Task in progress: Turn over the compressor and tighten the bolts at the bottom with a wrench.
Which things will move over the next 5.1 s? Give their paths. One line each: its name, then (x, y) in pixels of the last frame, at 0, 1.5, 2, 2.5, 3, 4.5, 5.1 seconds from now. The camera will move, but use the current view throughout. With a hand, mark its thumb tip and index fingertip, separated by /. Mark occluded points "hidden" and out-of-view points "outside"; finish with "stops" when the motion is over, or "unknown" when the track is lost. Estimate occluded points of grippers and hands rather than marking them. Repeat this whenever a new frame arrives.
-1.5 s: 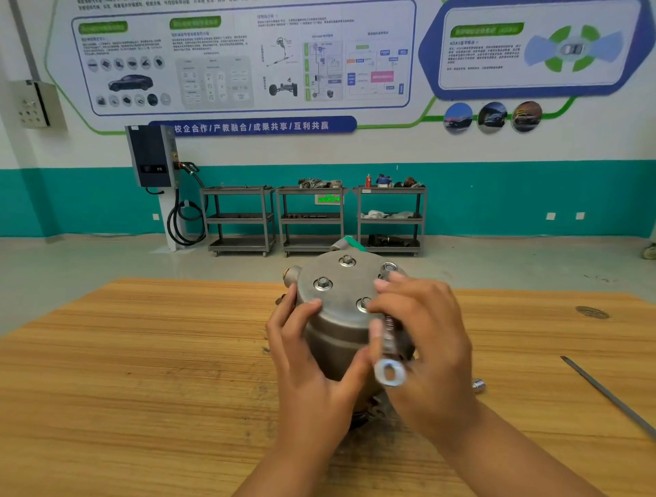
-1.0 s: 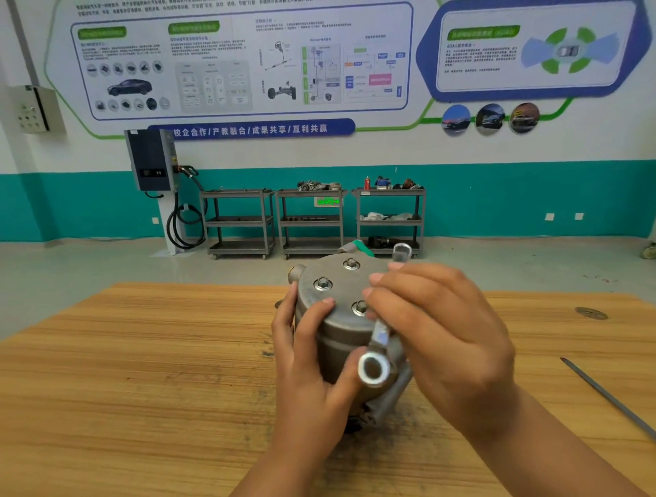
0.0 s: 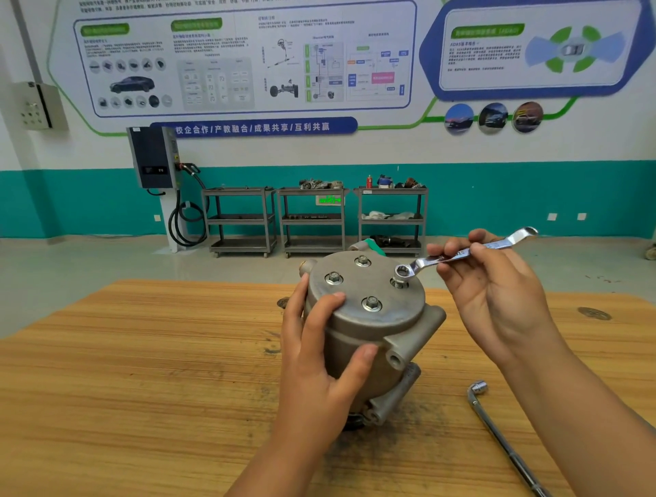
silver offset ring wrench: (464, 252) (476, 258) (458, 254) (453, 256) (474, 271) (379, 318) (400, 295)
left hand: (382, 350)/(359, 299) (368, 344)/(350, 299) (360, 341)/(344, 296) (353, 342)/(339, 296) (360, 342)/(344, 296) (376, 354)/(354, 301) (398, 352)/(373, 308)
right hand: (466, 244)/(471, 236) (463, 242)/(435, 239) (472, 238)/(469, 233) (469, 240)/(467, 234) (498, 253)/(491, 253) (351, 317)/(362, 300) (374, 297)/(364, 267)

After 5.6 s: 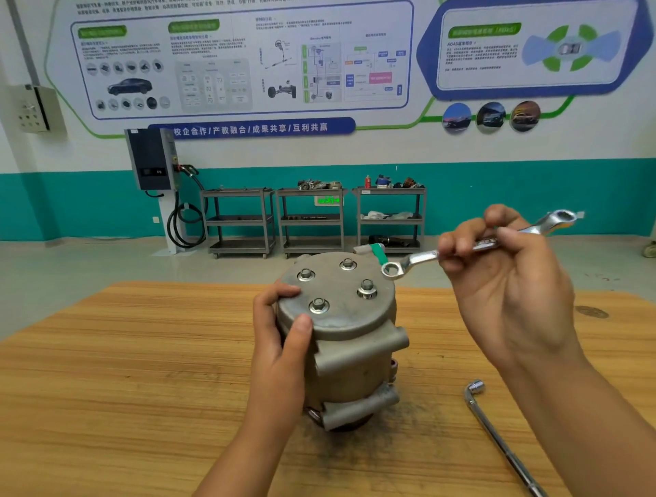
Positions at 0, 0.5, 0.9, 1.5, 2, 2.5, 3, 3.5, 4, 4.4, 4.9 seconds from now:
silver offset ring wrench: (474, 246) (454, 259) (460, 279) (395, 312) (391, 309) (469, 240) (427, 242) (414, 244) (418, 250) (422, 252) (453, 279)
gray metal compressor: (341, 336) (350, 337) (348, 337) (347, 336) (352, 332) (355, 326) (350, 327) (352, 325) (346, 324) (349, 326) (340, 332)
left hand: (311, 324)/(305, 295) (329, 326)/(321, 295) (329, 325)/(320, 297) (387, 353)/(372, 311) (382, 356)/(367, 309) (379, 359)/(364, 307) (375, 352)/(357, 300) (381, 357)/(364, 303) (375, 352)/(343, 300) (372, 354)/(342, 301) (374, 356)/(336, 309)
right hand: (483, 233)/(486, 223) (462, 246)/(466, 236) (469, 263)/(464, 263) (371, 307)/(360, 308) (375, 296)/(372, 270) (466, 217)/(449, 215) (415, 224)/(419, 206) (403, 227)/(407, 216) (407, 235)/(412, 231) (413, 235)/(414, 242) (434, 255)/(427, 259)

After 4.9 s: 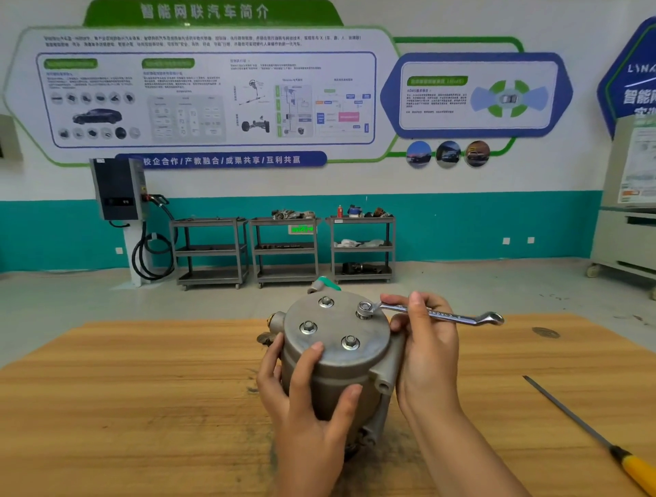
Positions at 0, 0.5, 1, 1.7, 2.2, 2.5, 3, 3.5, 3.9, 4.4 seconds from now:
silver offset ring wrench: (427, 314) (420, 347) (361, 352) (424, 257) (380, 259) (377, 276) (411, 293) (405, 348) (344, 351) (393, 279)
left hand: (366, 388)/(329, 345) (385, 396)/(334, 332) (372, 397)/(319, 339) (376, 400)/(320, 338) (378, 400)/(324, 340) (377, 401)/(323, 341) (367, 396)/(308, 335) (373, 398)/(314, 339) (364, 391)/(307, 337) (371, 398)/(312, 341)
right hand: (410, 292)/(405, 297) (400, 320)/(396, 314) (353, 336)/(347, 325) (421, 245)/(408, 249) (376, 244)/(366, 258) (365, 264)/(363, 267) (388, 286)/(403, 282) (376, 318)/(380, 326) (338, 340)/(338, 336) (373, 266)/(375, 276)

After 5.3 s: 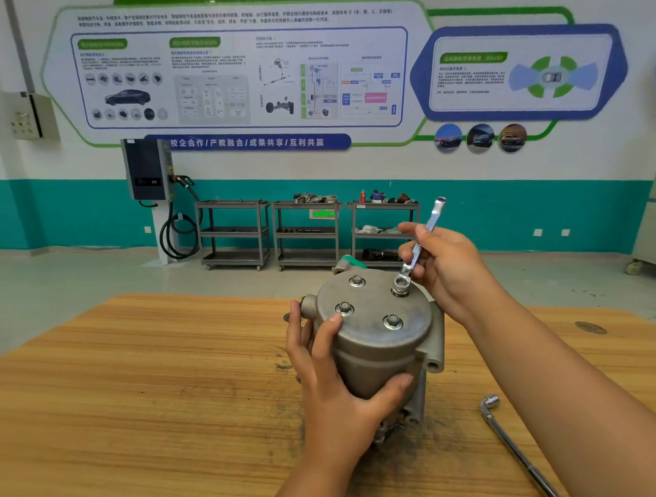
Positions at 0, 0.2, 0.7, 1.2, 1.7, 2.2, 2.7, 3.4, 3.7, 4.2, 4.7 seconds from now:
silver offset ring wrench: (421, 242) (418, 241) (412, 256) (439, 265) (473, 311) (426, 334) (404, 327) (460, 239) (442, 240) (431, 262) (465, 292)
left hand: (414, 382)/(355, 317) (413, 380)/(354, 316) (414, 382)/(352, 316) (406, 378)/(345, 317) (407, 377)/(345, 314) (408, 378)/(350, 316) (409, 377)/(348, 315) (415, 382)/(360, 316) (415, 381)/(360, 316) (405, 379)/(347, 314) (402, 377)/(338, 316)
right hand: (416, 226)/(399, 228) (412, 226)/(395, 229) (399, 242)/(393, 243) (422, 255)/(428, 255) (433, 287)/(435, 293) (396, 307)/(409, 308) (388, 311)/(381, 310) (456, 213)/(459, 193) (442, 214)/(438, 202) (430, 243)/(438, 229) (441, 276)/(441, 264)

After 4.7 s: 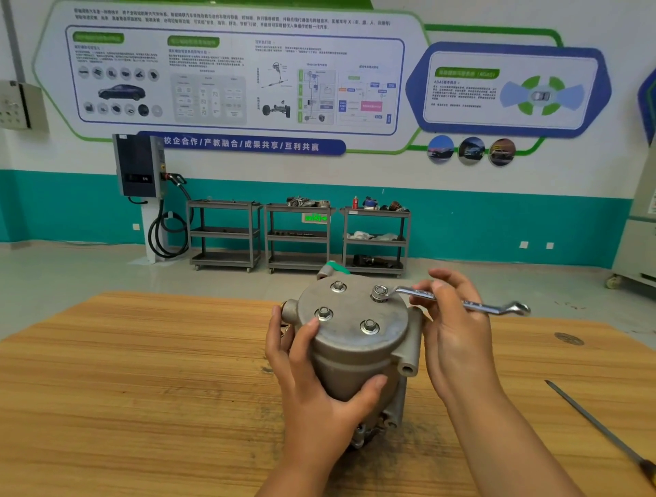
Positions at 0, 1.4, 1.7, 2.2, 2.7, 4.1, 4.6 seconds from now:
silver offset ring wrench: (449, 300) (443, 276) (448, 237) (410, 253) (400, 265) (449, 337) (378, 344)
left hand: (386, 381)/(326, 320) (390, 376)/(327, 317) (394, 382)/(329, 318) (392, 385)/(335, 320) (389, 383)/(333, 316) (389, 387)/(334, 318) (385, 367)/(325, 312)
right hand: (426, 284)/(427, 272) (412, 251)/(392, 244) (440, 224)/(439, 202) (403, 241)/(397, 235) (391, 251)/(390, 251) (421, 312)/(408, 297) (355, 334)/(352, 309)

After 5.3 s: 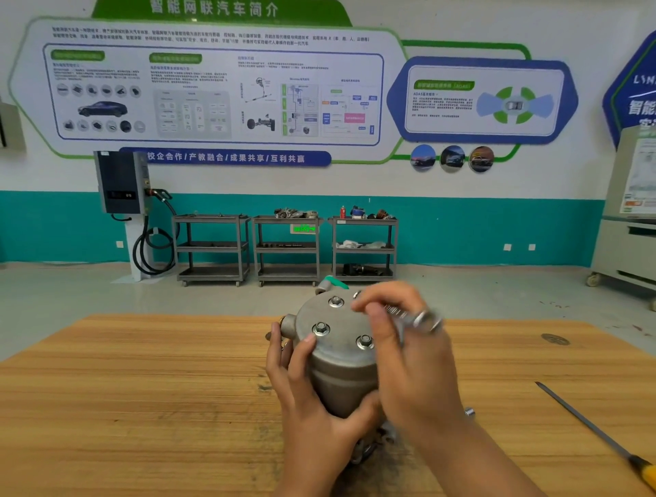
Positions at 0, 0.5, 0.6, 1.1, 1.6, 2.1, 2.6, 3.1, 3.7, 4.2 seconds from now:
silver offset ring wrench: (393, 309) (402, 247) (400, 250) (388, 271) (392, 280) (419, 291) (441, 332) (389, 358) (379, 344) (426, 254)
right hand: (366, 297)/(351, 300) (402, 225)/(386, 227) (397, 229)/(387, 235) (382, 249)/(373, 256) (384, 262)/(380, 266) (413, 276)/(410, 282) (423, 314)/(432, 318) (366, 346)/(363, 320) (367, 333)/(360, 321) (428, 240)/(415, 235)

